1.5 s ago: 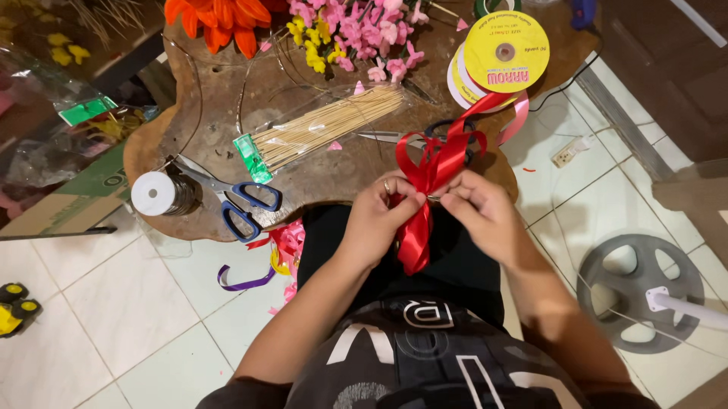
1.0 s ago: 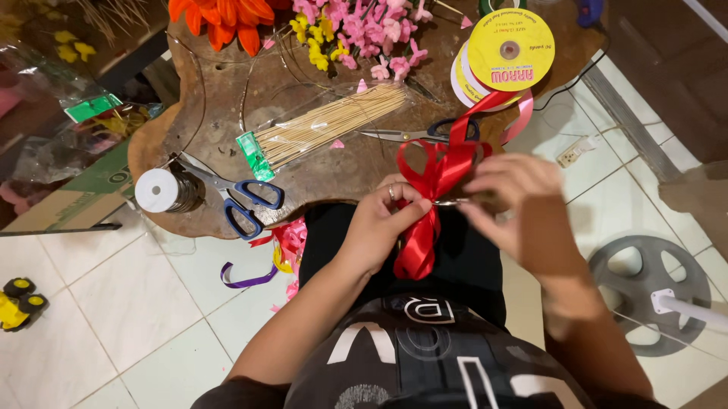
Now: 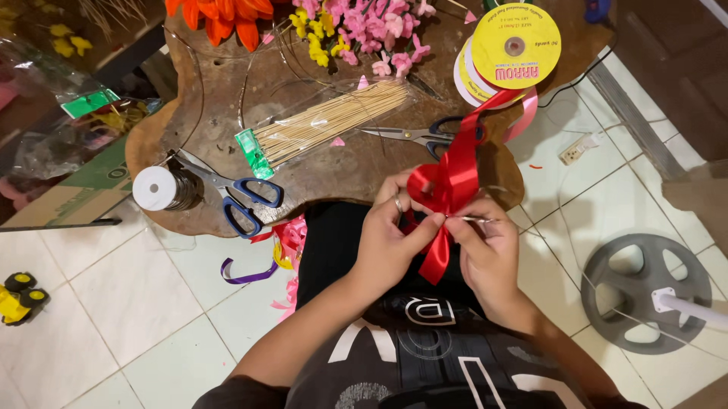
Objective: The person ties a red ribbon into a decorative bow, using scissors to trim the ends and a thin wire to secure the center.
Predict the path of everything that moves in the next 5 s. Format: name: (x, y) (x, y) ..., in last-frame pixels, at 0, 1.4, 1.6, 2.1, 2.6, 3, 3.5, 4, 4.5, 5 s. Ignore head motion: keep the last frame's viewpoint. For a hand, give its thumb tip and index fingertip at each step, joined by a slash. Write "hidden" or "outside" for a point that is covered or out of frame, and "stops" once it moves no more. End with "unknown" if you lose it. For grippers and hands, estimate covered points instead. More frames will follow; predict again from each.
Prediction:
red satin ribbon bow: (446, 208) (444, 208) (438, 206) (436, 204) (443, 211) (450, 211) (456, 213) (455, 226) (458, 216) (468, 236)
thin metallic twist wire: (472, 219) (470, 215) (462, 224) (466, 239) (484, 256) (475, 265) (476, 263) (485, 257) (493, 250) hidden
left hand: (444, 214)/(435, 215) (441, 210)/(435, 215) (434, 209)/(427, 214) (429, 206)/(422, 213) (438, 216)/(431, 220) (443, 217)/(434, 220) (450, 218)/(441, 218) (455, 236)/(448, 237) (453, 225)/(443, 223) (455, 238)/(449, 233)
right hand: (446, 218)/(453, 214) (455, 212)/(455, 209) (453, 214)/(458, 210) (450, 221)/(449, 215) (455, 223)/(450, 218) (449, 221)/(452, 220) (458, 223)/(457, 220) (463, 234)/(463, 238) (461, 227)/(462, 223) (467, 228)/(461, 217)

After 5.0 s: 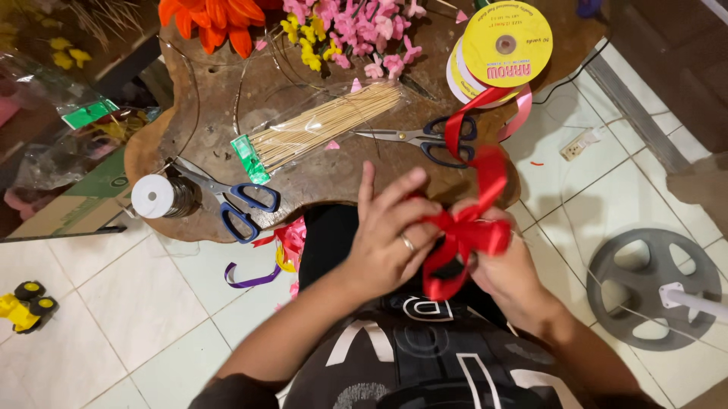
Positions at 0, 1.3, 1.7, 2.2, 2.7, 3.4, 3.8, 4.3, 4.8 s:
red satin ribbon bow: (461, 233) (436, 221) (443, 219) (452, 222) (428, 209) (428, 211) (406, 214) (420, 213) (438, 201)
thin metallic twist wire: hidden (477, 289) (474, 277) (469, 269) (465, 261) (462, 255) (438, 227) (458, 250) (464, 256)
left hand: (444, 236)/(439, 231) (436, 224)/(429, 226) (441, 224)/(432, 222) (441, 228)/(430, 228) (426, 213)/(412, 213) (429, 220)/(412, 220) (408, 216)/(397, 212) (420, 219)/(409, 216) (422, 214)/(407, 216)
right hand: (461, 225)/(455, 214) (450, 231)/(447, 225) (452, 225)/(450, 220) (462, 217)/(449, 212) (459, 211)/(446, 207) (435, 227)/(439, 221) (453, 205)/(455, 202) (437, 226)/(431, 219) (446, 217)/(450, 217)

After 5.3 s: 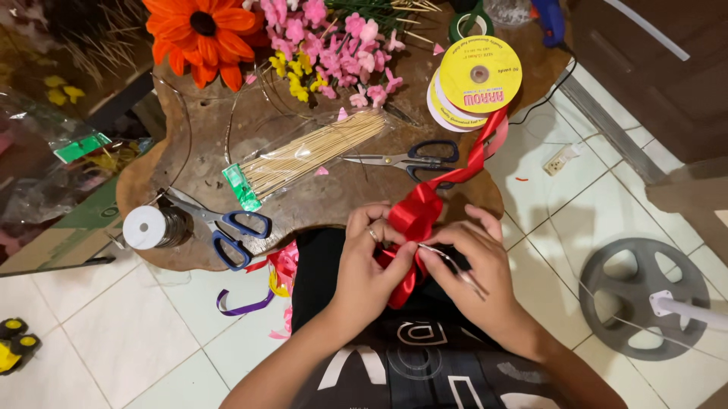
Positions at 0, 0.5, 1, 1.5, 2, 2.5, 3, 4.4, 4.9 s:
red satin ribbon bow: (412, 233) (420, 234) (421, 228) (426, 223) (386, 221) (377, 226) (367, 231) (324, 293) (321, 200)
thin metallic twist wire: (453, 264) (462, 233) (461, 247) (460, 229) (411, 229) (412, 214) (409, 211) (380, 318) (389, 223)
left hand: (414, 245)/(399, 247) (408, 243)/(372, 188) (420, 234)/(414, 225) (421, 232)/(407, 228) (382, 235)/(369, 237) (383, 222)/(372, 229) (368, 227)/(357, 230) (333, 303)/(336, 284) (337, 196)/(324, 185)
right hand: (420, 248)/(427, 244) (428, 236)/(425, 233) (423, 233)/(437, 234) (422, 238)/(422, 219) (425, 221)/(425, 212) (445, 206)/(437, 193) (380, 270)/(389, 229) (355, 245)/(318, 259) (427, 187)/(432, 172)

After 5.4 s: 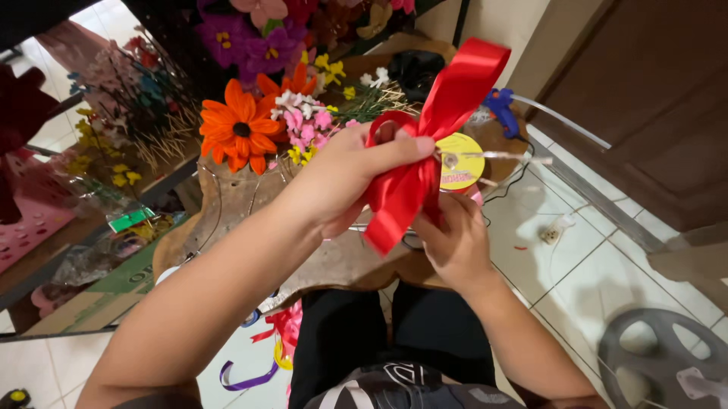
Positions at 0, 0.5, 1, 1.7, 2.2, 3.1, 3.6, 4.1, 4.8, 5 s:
red satin ribbon bow: (427, 150) (392, 102) (315, 187) (312, 216) (329, 240) (338, 267) (317, 259) (301, 259) (305, 276) (294, 292)
thin metallic twist wire: (491, 159) (454, 97) (358, 182) (353, 201) (373, 229) (380, 259) (362, 233) (350, 239) (355, 274) (350, 298)
left hand: (436, 146)/(417, 156) (402, 92)/(396, 98) (316, 181)/(307, 184) (314, 211)/(309, 215) (326, 234)/(326, 226) (330, 264)/(339, 245) (315, 248)/(313, 243) (301, 249)/(298, 250) (304, 280)/(297, 269) (291, 294)/(290, 292)
right hand: (419, 209)/(413, 215) (419, 237)/(433, 223) (453, 232)/(449, 223) (456, 234)/(463, 228) (435, 244)/(437, 226) (447, 250)/(444, 240) (439, 280)/(436, 290) (446, 271)/(446, 289) (424, 276)/(425, 266) (394, 268)/(395, 262)

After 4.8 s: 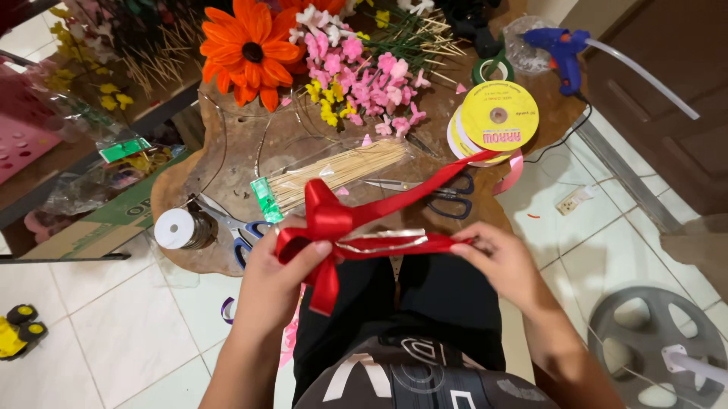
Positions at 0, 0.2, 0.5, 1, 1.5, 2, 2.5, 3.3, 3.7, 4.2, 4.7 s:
red satin ribbon bow: (326, 239) (315, 258) (273, 263) (274, 262) (293, 216) (301, 227) (317, 207) (327, 206) (328, 207) (326, 210) (325, 214)
thin metallic twist wire: (381, 241) (371, 271) (318, 269) (318, 260) (322, 205) (320, 219) (327, 212) (346, 194) stops
left hand: (329, 247)/(321, 233) (317, 266)/(314, 262) (271, 274)/(267, 264) (271, 273)/(267, 267) (300, 212)/(295, 215) (304, 225)/(303, 229) (354, 209)/(331, 181) (432, 212)/(429, 211) (432, 219)/(427, 214) (433, 219)/(428, 221) (433, 220)/(431, 225)
right hand: (455, 249)/(455, 237) (425, 238)/(426, 232) (399, 231)/(401, 229) (403, 210)/(409, 210) (441, 206)/(439, 203) (442, 208)/(441, 197) (444, 205)/(443, 189) (445, 205)/(442, 199) (444, 214)/(441, 206) (440, 216)/(438, 200) (437, 222)/(433, 197)

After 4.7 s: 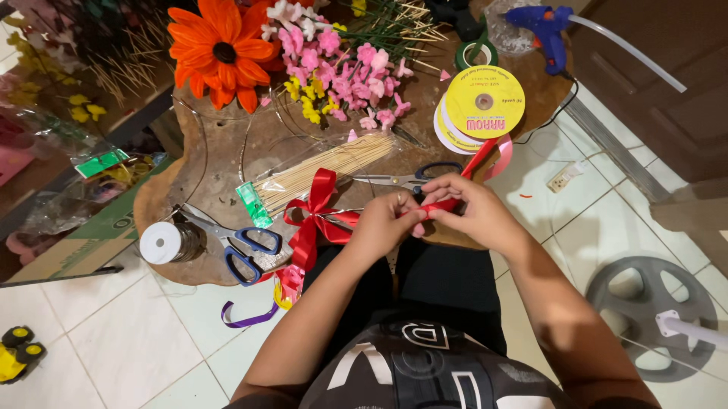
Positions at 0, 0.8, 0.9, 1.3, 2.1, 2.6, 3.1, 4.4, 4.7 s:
red satin ribbon bow: (315, 216) (309, 216) (307, 217) (306, 219) (305, 221) (307, 224) (306, 224) (317, 267) (317, 266)
dark-handled scissors: (409, 181) (409, 181) (406, 186) (460, 222) (439, 234) (448, 239) (454, 233) (461, 187) (463, 188)
left hand: (425, 214)/(423, 219) (408, 207)/(409, 206) (403, 207)/(405, 205) (400, 205)/(399, 207) (400, 200)/(397, 204) (399, 198)/(396, 202) (396, 195)/(393, 197) (416, 214)/(413, 216) (418, 205)/(418, 211)
right hand: (429, 216)/(424, 191) (433, 199)/(434, 186) (429, 203)/(435, 184) (478, 253)/(489, 227) (447, 255)/(445, 264) (453, 259)/(437, 241) (467, 273)/(446, 254) (412, 206)/(433, 200) (411, 202)/(434, 197)

